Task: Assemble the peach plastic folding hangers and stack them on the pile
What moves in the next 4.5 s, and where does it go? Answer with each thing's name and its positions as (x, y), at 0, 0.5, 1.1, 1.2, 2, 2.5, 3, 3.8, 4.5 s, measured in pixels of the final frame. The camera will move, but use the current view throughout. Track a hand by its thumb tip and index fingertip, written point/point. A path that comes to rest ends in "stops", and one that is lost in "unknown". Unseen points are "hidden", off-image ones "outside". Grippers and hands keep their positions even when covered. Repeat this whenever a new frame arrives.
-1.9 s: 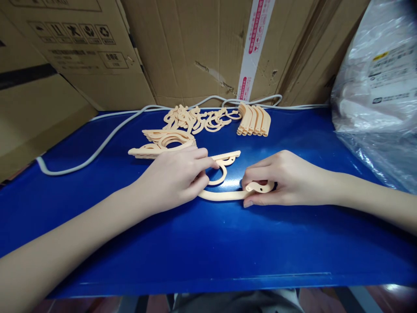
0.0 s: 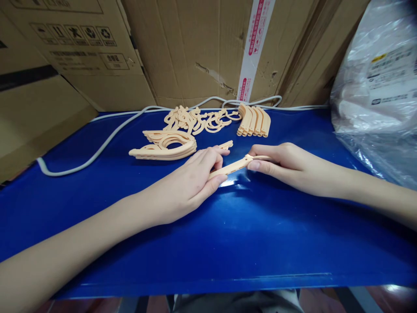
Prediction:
peach plastic folding hanger: (225, 167) (226, 169) (226, 168) (226, 168) (226, 171) (229, 172) (220, 208) (223, 205) (221, 204)
small peach plastic clip: (253, 157) (249, 160) (251, 159) (251, 159) (247, 163) (259, 185) (275, 217) (271, 208) hidden
left hand: (226, 175)/(222, 178) (226, 178)/(232, 178) (226, 176)/(230, 175) (226, 177)/(229, 177) (227, 180)/(227, 184) (226, 180)/(225, 187) (227, 184)/(227, 188) (221, 177)/(237, 166) (223, 178)/(235, 165)
right hand: (247, 169)/(258, 175) (248, 169)/(254, 172) (247, 164)/(257, 174) (247, 165)/(258, 176) (249, 171)/(256, 172) (248, 175)/(260, 172) (271, 252)/(278, 215) (254, 234)/(242, 196) (251, 242)/(245, 219)

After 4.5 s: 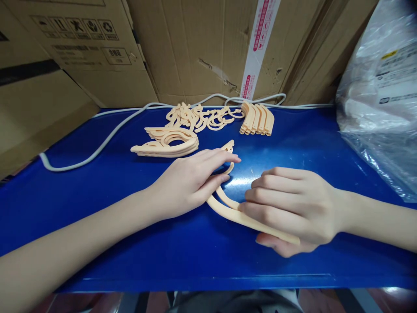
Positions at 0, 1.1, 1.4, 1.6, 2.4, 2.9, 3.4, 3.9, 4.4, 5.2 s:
peach plastic folding hanger: (225, 202) (228, 182) (228, 183) (230, 183) (245, 179) (246, 172) (240, 182) (238, 174) (237, 174) (232, 177)
left hand: (227, 175)/(239, 162) (225, 179)/(241, 166) (216, 176)/(243, 164) (217, 176)/(244, 166) (221, 173)/(243, 162) (226, 177)/(243, 158) (238, 200)/(241, 157) (240, 198)/(237, 148) (229, 185)/(234, 145) (237, 199)/(236, 148)
right hand: (257, 241)/(249, 217) (251, 191)/(247, 189) (252, 185)/(246, 183) (253, 182)/(250, 180) (255, 166)/(256, 167) (259, 155)/(239, 154) (249, 171)/(233, 157) (253, 158)/(262, 171) (251, 162)/(266, 172) (253, 158)/(264, 176)

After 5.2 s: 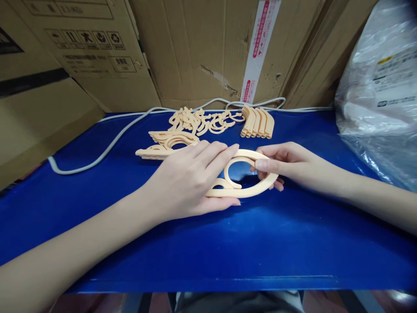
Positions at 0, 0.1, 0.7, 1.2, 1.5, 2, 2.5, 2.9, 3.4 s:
peach plastic folding hanger: (233, 179) (225, 168) (171, 137) (173, 139) (174, 138) stops
left hand: (238, 200)/(237, 151) (229, 184)/(229, 139) (171, 144)/(173, 124) (170, 148)/(175, 125) (171, 147)/(176, 126) (172, 151)/(175, 120) (174, 152)/(176, 115) stops
right hand: (253, 160)/(264, 178) (266, 133)/(262, 168) (244, 173)/(238, 165) (245, 172)/(238, 165) stops

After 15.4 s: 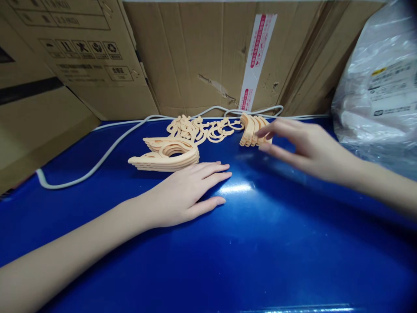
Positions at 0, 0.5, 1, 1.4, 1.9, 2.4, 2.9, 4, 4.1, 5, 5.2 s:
pair of curved peach hanger arms: (267, 126) (267, 126) (270, 130) (282, 123) (240, 202) (243, 201) (244, 203) (242, 204) (242, 204) (238, 196) (238, 196)
left hand: (225, 200)/(233, 177) (222, 200)/(231, 177) (221, 201)/(229, 177) (222, 201)/(230, 175) (227, 210)/(222, 195) (217, 199)/(212, 198) (219, 202)/(212, 199) (218, 203)/(210, 200) (218, 202)/(210, 199) (220, 201)/(211, 198) (220, 201)/(213, 197)
right hand: (261, 150)/(256, 141) (257, 123)/(268, 113) (259, 126)/(267, 116) (272, 127)/(278, 112) (248, 211)/(241, 208) (243, 173)/(236, 157) (243, 121)/(259, 110) (263, 122)/(272, 129) (264, 120)/(272, 127) (254, 210)/(242, 191) (253, 208)/(244, 193)

